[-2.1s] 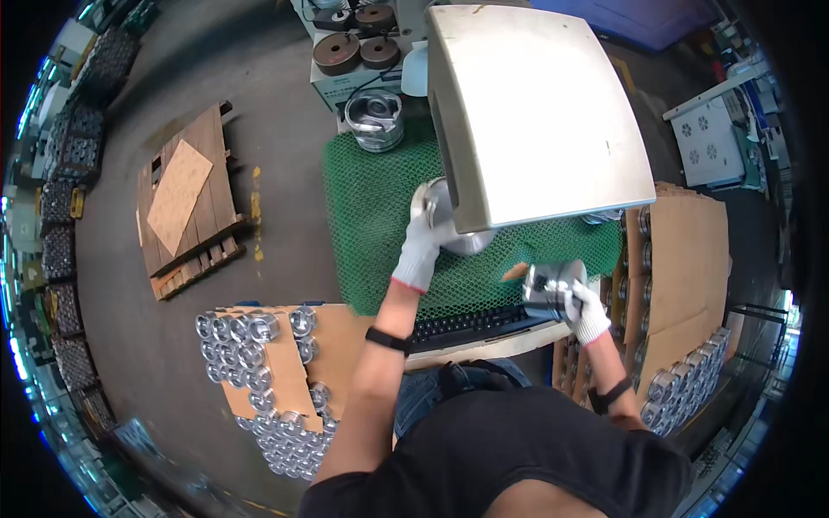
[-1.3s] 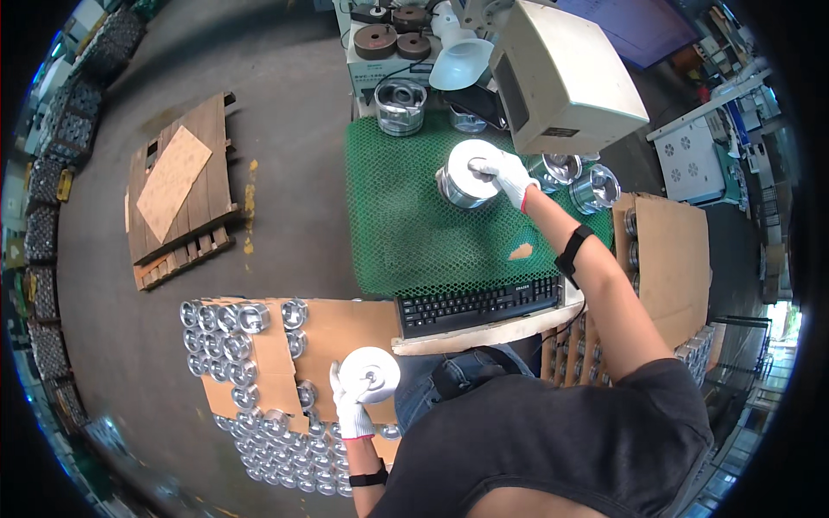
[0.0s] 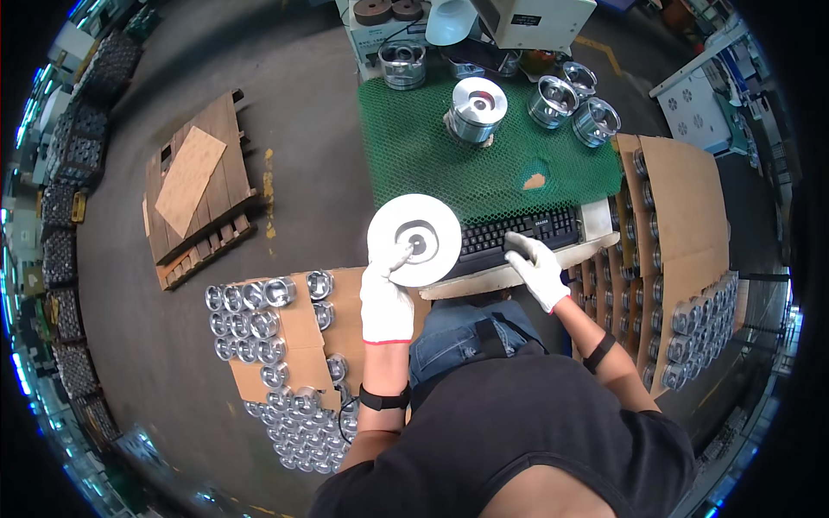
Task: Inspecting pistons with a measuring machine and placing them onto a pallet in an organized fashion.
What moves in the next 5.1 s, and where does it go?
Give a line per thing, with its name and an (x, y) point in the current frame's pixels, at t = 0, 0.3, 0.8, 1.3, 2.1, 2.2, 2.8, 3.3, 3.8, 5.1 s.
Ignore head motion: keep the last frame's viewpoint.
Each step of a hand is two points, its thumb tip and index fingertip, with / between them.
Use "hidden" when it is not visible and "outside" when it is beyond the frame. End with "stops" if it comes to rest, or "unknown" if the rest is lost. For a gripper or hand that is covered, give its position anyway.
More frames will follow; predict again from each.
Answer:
shiny metal piston: (414, 241) (433, 250) (430, 278) (401, 102) stops
shiny metal piston: (477, 110) (477, 110) (477, 110) (477, 110) (477, 110) (477, 110) (477, 110) (477, 110) (477, 110) (381, 323)
shiny metal piston: (595, 123) (595, 123) (595, 123) (595, 123) (603, 110) (600, 118) (492, 249) (390, 255) (557, 246) (469, 111)
left hand: (402, 252)/(395, 234) (411, 262)/(414, 247) (407, 311)/(409, 295) (386, 329)/(388, 320) (435, 247)/(438, 243) (463, 219)/(465, 217) (375, 305)/(382, 293) (335, 271)/(346, 244) (436, 153)/(438, 154) (377, 337)/(368, 327)
right hand: (511, 258)/(511, 236) (505, 256)/(494, 243) (432, 272)/(432, 268) (397, 126)/(397, 122) (593, 136)/(596, 122) (596, 143)/(597, 128) (493, 269)/(483, 255) (428, 231)/(410, 220) (578, 241)/(563, 245) (472, 117)/(472, 83)

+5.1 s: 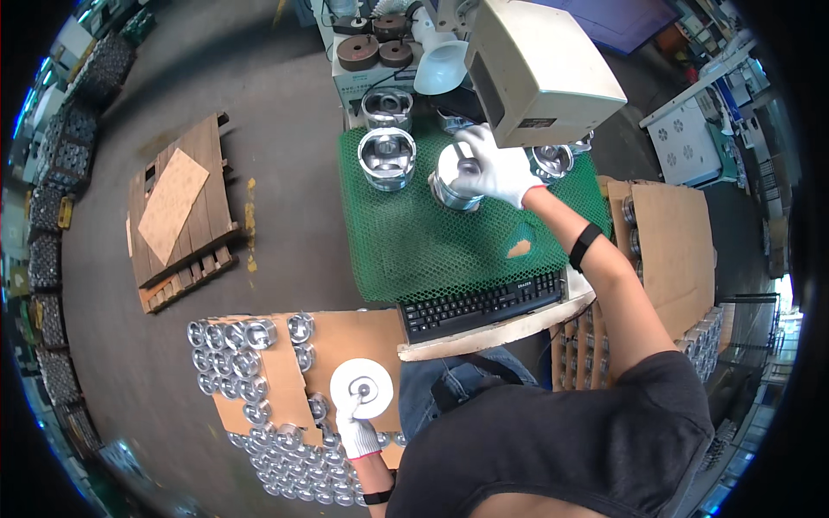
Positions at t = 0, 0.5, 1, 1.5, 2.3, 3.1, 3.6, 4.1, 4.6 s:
shiny metal piston: (361, 388) (359, 349) (411, 358) (429, 360) (383, 211) (391, 212) stops
shiny metal piston: (549, 162) (549, 162) (549, 162) (549, 162) (549, 162) (539, 201) (376, 409) (484, 321) (582, 296)
left hand: (358, 398)/(349, 385) (348, 355)/(336, 334) (395, 364)/(390, 346) (398, 380)/(395, 363) (388, 354)/(388, 344) (384, 359)/(384, 346) (366, 376)/(361, 348) (467, 327)/(473, 318) (453, 182)/(433, 172)
right hand: (463, 183)/(466, 143) (461, 224)/(473, 179) (488, 316)/(481, 295) (427, 360)/(423, 352) (379, 250)/(369, 230) (533, 216)/(535, 202) (404, 419)/(378, 390) (502, 303)/(470, 299) (596, 287)/(588, 282)

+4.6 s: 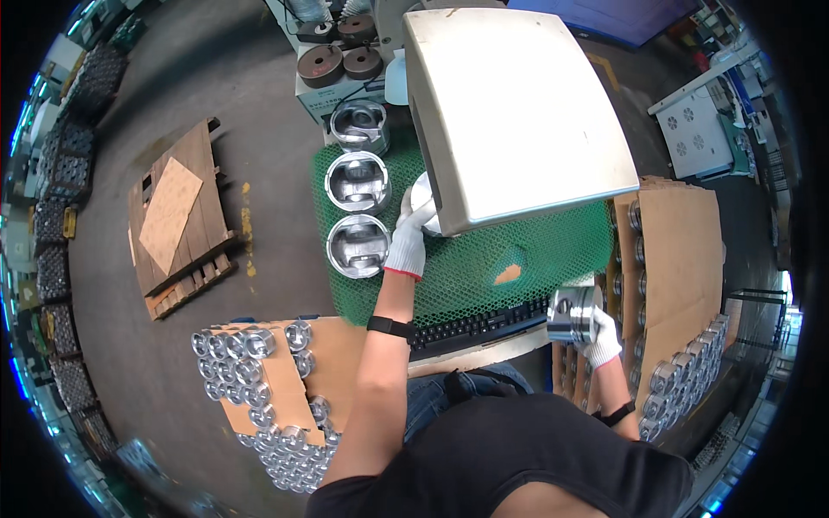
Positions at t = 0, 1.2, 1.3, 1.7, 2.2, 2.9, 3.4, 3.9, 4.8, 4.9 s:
shiny metal piston: (359, 246) (359, 246) (359, 246) (359, 246) (359, 246) (359, 246) (359, 246) (359, 246) (383, 266) (388, 294)
shiny metal piston: (431, 205) (357, 410) (360, 415) (335, 405) (360, 436) (411, 434) (397, 343) (368, 315) (384, 342) (393, 368)
shiny metal piston: (574, 315) (430, 204) (435, 207) (440, 201) stops
left hand: (429, 203)/(411, 188) (357, 410)/(347, 395) (358, 412)/(344, 396) (338, 393)/(326, 368) (354, 406)/(348, 394) (401, 413)/(409, 398) (375, 360)/(397, 349) (353, 314)/(379, 298) (317, 350)/(328, 344) (294, 351)/(302, 345)
right hand: (589, 306)/(581, 300) (428, 222)/(427, 167) (422, 220)/(425, 175) (441, 267)/(453, 224) (481, 349)/(488, 321) (442, 375)/(418, 385) (397, 357)/(397, 333) (373, 344)/(364, 321) (386, 302)/(376, 281) (394, 325)/(383, 308)

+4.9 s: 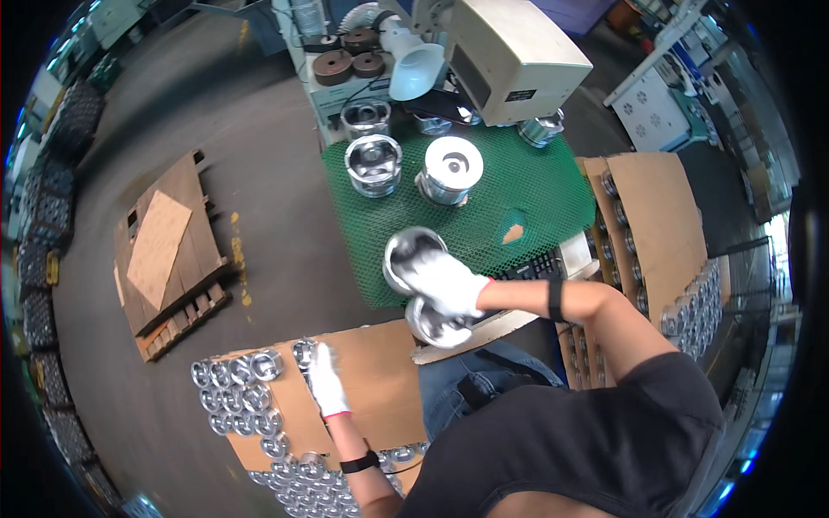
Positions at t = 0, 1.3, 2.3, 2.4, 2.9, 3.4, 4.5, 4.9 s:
shiny metal piston: (373, 166) (568, 407) (667, 441) (669, 443) (681, 407) (708, 367) (719, 259) (708, 248)
shiny metal piston: (416, 260) (544, 499) hidden hidden (612, 494) (670, 437) (715, 289) (708, 233)
shiny metal piston: (438, 319) (510, 496) hidden hidden (595, 484) hidden hidden (704, 242)
left hand: (318, 345)/(324, 342) (571, 400)/(561, 388) (676, 417)/(669, 429) (677, 427)/(668, 435) (683, 407)/(678, 400) (708, 370)/(704, 363) (719, 257)/(716, 255) (707, 243)/(704, 243)
right hand: (425, 292)/(412, 275) (525, 497)/(532, 494) (528, 505)/(525, 507) (530, 504)/(527, 506) (605, 486)/(609, 488) (663, 435)/(666, 433) (708, 295)/(707, 290) (707, 248)/(703, 236)

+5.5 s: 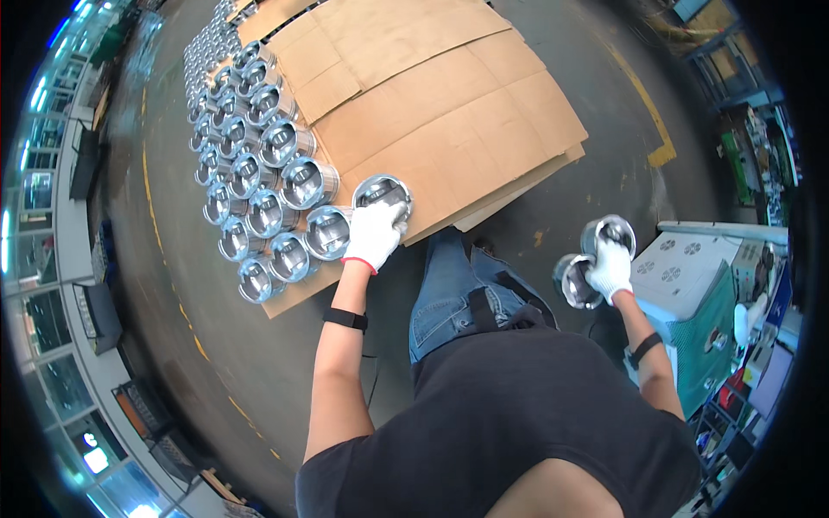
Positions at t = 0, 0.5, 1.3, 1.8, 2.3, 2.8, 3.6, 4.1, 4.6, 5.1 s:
shiny metal piston: (607, 240) (445, 122) (432, 105) (490, 136) (482, 135) (487, 129) (490, 137) (489, 139) (488, 141) (481, 144)
shiny metal piston: (578, 280) (464, 179) (436, 164) (436, 168) (429, 167) (438, 169) (438, 169) (438, 169) (431, 171) (424, 172)
left hand: (402, 225)/(405, 210) (409, 223)/(407, 207) (456, 195)/(447, 170) (458, 183)/(457, 172) (467, 185)/(451, 158) (503, 396)/(500, 395) (484, 427)/(483, 421) (454, 300)/(427, 283) (445, 190)/(445, 171) (439, 189)/(443, 172)
right hand: (594, 263)/(598, 244) (461, 153)/(447, 143) (445, 132)/(442, 123) (491, 170)/(488, 157) (475, 167)/(475, 157) (480, 158)/(477, 145) (529, 247)/(530, 221) (498, 165)/(505, 117) (498, 169)/(498, 120) (495, 171)/(495, 119)

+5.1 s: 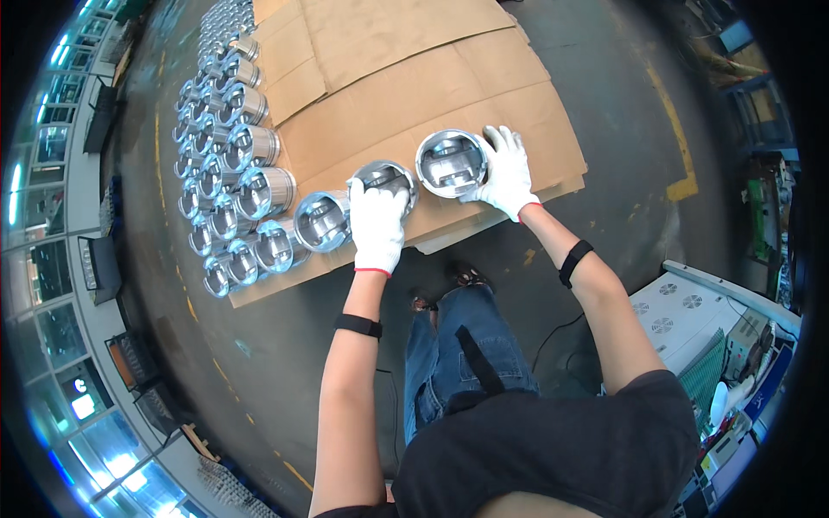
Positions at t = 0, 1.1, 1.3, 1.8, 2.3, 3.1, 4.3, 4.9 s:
shiny metal piston: (324, 221) (345, 210) (336, 209) (332, 218) stops
shiny metal piston: (382, 190) (404, 183) (398, 185) (392, 190) (376, 195) (383, 192) (423, 176) (423, 176)
left hand: (396, 211)/(403, 193) (364, 230)/(365, 217) (356, 228)/(359, 216) (349, 235)/(352, 221) (385, 237)/(365, 204) (406, 211)/(402, 199) (357, 399)/(368, 397) (238, 357)/(241, 356)
right hand: (468, 195)/(477, 135) (404, 216)/(395, 205) (398, 217)/(390, 208) (390, 216)/(383, 212) (447, 202)/(445, 167) (441, 198)/(435, 188) (345, 318)/(349, 305) (324, 311)/(334, 308)

